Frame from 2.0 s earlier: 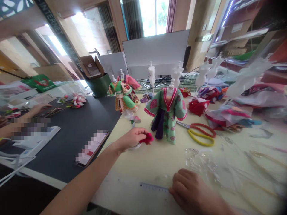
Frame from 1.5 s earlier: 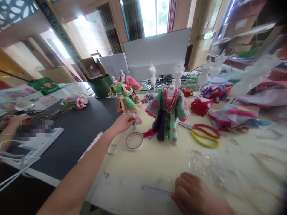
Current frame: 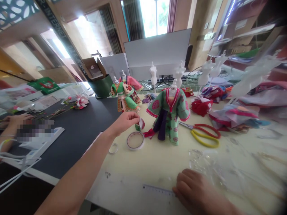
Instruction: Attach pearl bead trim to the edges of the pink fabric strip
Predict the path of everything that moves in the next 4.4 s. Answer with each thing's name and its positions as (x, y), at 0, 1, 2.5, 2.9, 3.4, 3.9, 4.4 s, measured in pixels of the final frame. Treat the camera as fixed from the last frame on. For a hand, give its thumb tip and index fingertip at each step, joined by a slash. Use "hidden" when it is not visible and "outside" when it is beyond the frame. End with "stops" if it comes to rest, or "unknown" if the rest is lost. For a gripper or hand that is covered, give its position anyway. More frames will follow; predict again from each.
pink fabric strip with grey-green end: (142, 124) (160, 160) (162, 169) (164, 167) stops
left hand: (141, 119)/(140, 121) (152, 167)/(152, 172) (166, 184)/(166, 162) (156, 178)/(163, 169) (157, 188)/(161, 186) (165, 184)/(166, 159) (163, 184)/(164, 156)
right hand: (176, 187)/(182, 197) (177, 182)/(182, 192) (175, 184)/(178, 192) (176, 187)/(167, 182) (176, 186)/(176, 191) (167, 180)/(163, 160) (168, 181)/(164, 158)

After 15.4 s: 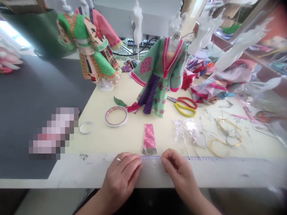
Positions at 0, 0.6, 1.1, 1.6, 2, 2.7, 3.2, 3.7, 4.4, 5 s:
pearl bead trim: hidden hidden (150, 161) (150, 166) (150, 166) (148, 171) (148, 171) stops
left hand: (138, 166)/(143, 161) (139, 163)/(144, 157) (142, 164)/(146, 165) (143, 169)/(145, 175) (141, 170)/(143, 177) (143, 172)/(141, 181) (143, 171)/(141, 180) (142, 170)/(141, 179) (142, 173)/(141, 180) (142, 169)/(144, 174)
right hand: (163, 157)/(165, 165) (158, 157)/(157, 161) (159, 161)/(159, 166) (161, 162)/(158, 167) (164, 165)/(159, 162) (157, 168)/(149, 166) (157, 169)/(152, 169) (157, 172)/(153, 168) (155, 170)/(149, 169) (155, 169)/(151, 172)

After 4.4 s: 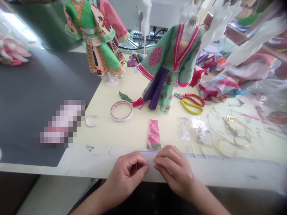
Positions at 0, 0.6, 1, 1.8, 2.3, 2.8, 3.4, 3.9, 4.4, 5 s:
pearl bead trim: (152, 165) (152, 163) (152, 161) (155, 162) (158, 170) (158, 173) (157, 168) (158, 165) (154, 160) (150, 151)
left hand: (147, 167)/(145, 174) (146, 163)/(149, 168) (145, 161)/(150, 160) (154, 162)/(154, 165) (156, 171)/(156, 178) (156, 173)/(157, 179) (155, 171)/(155, 176) (154, 168)/(158, 169) (142, 164)/(148, 159) (142, 163)/(148, 155)
right hand: (159, 165)/(154, 164) (160, 164)/(156, 167) (159, 164)/(158, 169) (160, 166)/(156, 169) (166, 170)/(162, 169) (164, 173)/(162, 177) (167, 168)/(161, 164) (162, 168)/(162, 172) (166, 162)/(167, 170) (159, 148)/(158, 155)

